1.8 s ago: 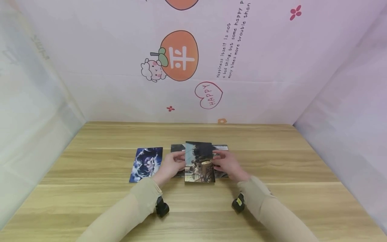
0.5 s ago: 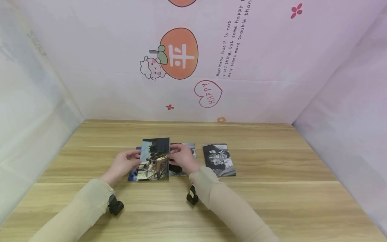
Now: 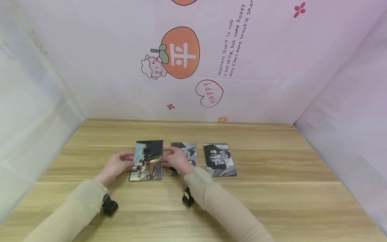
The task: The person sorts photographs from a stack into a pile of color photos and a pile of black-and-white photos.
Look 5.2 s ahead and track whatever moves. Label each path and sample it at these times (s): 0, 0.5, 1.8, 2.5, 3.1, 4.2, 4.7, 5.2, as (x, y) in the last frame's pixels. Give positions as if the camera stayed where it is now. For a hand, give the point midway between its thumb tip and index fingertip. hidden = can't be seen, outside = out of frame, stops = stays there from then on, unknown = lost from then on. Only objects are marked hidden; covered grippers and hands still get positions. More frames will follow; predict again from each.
black-and-white photo of people in striped shirts: (220, 159) (220, 159) (220, 159) (220, 159) (220, 159) (220, 159) (228, 160) (228, 160)
left hand: (138, 159) (137, 160) (143, 158) (157, 160) (177, 159) (204, 160) (209, 161) (211, 160)
right hand: (166, 153) (165, 155) (169, 155) (183, 158) (202, 158) (231, 156) stops

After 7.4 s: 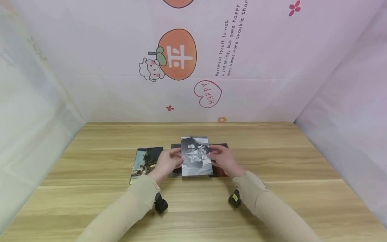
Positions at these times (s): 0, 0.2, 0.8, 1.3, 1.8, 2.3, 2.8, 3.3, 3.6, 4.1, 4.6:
black-and-white photo of people in striped shirts: (196, 156) (191, 157) (183, 160) (185, 160) stops
left hand: (186, 154) (181, 154) (173, 157) (173, 158) (173, 158) (174, 157) (178, 157) (183, 159) (187, 160) (197, 160) (203, 159)
right hand: (211, 151) (206, 151) (197, 154) (199, 155) (200, 155) (199, 154) (203, 154) (210, 156) (215, 156) (222, 157) (229, 155)

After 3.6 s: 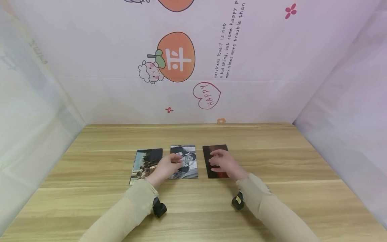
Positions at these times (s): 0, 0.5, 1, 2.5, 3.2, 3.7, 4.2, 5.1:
dark red color photo: (209, 161) (209, 161) (209, 161) (219, 161) (220, 161) (219, 160) (219, 159) (211, 160)
left hand: (187, 161) (196, 161) (202, 160) (210, 159) (210, 160) (210, 160) (209, 159) (201, 158)
right hand: (214, 157) (222, 158) (228, 156) (235, 155) (235, 155) (237, 154) (236, 155) (229, 155)

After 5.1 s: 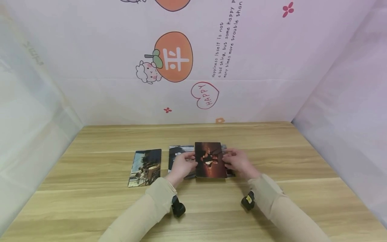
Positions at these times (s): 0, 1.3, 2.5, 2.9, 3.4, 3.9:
dark red color photo: (210, 160) (182, 163) (149, 167) (145, 168) stops
left hand: (200, 158) (172, 161) (140, 166) (136, 167) stops
right hand: (228, 154) (200, 156) (170, 160) (165, 161) stops

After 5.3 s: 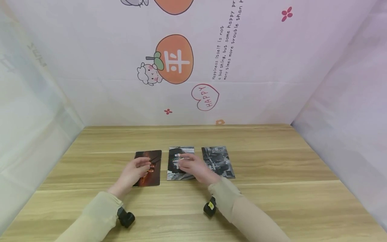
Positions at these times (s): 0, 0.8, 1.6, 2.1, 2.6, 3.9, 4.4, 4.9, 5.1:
left hand: (154, 163) (175, 161) (193, 158) (201, 158) (207, 158) (211, 159) (210, 158) (204, 160) (200, 160)
right hand: (184, 159) (204, 158) (220, 157) (228, 154) (232, 155) (233, 156) (235, 155) (230, 158) (226, 158)

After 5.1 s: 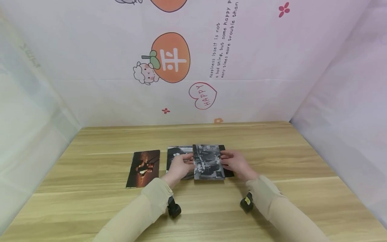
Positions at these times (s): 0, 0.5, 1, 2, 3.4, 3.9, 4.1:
black-and-white photo of a busy gray scene: (208, 162) (200, 163) (194, 164) (181, 162) stops
left hand: (198, 160) (191, 161) (184, 160) (172, 160) (173, 162) (176, 160) (179, 160)
right hand: (224, 156) (217, 157) (210, 157) (196, 155) stops

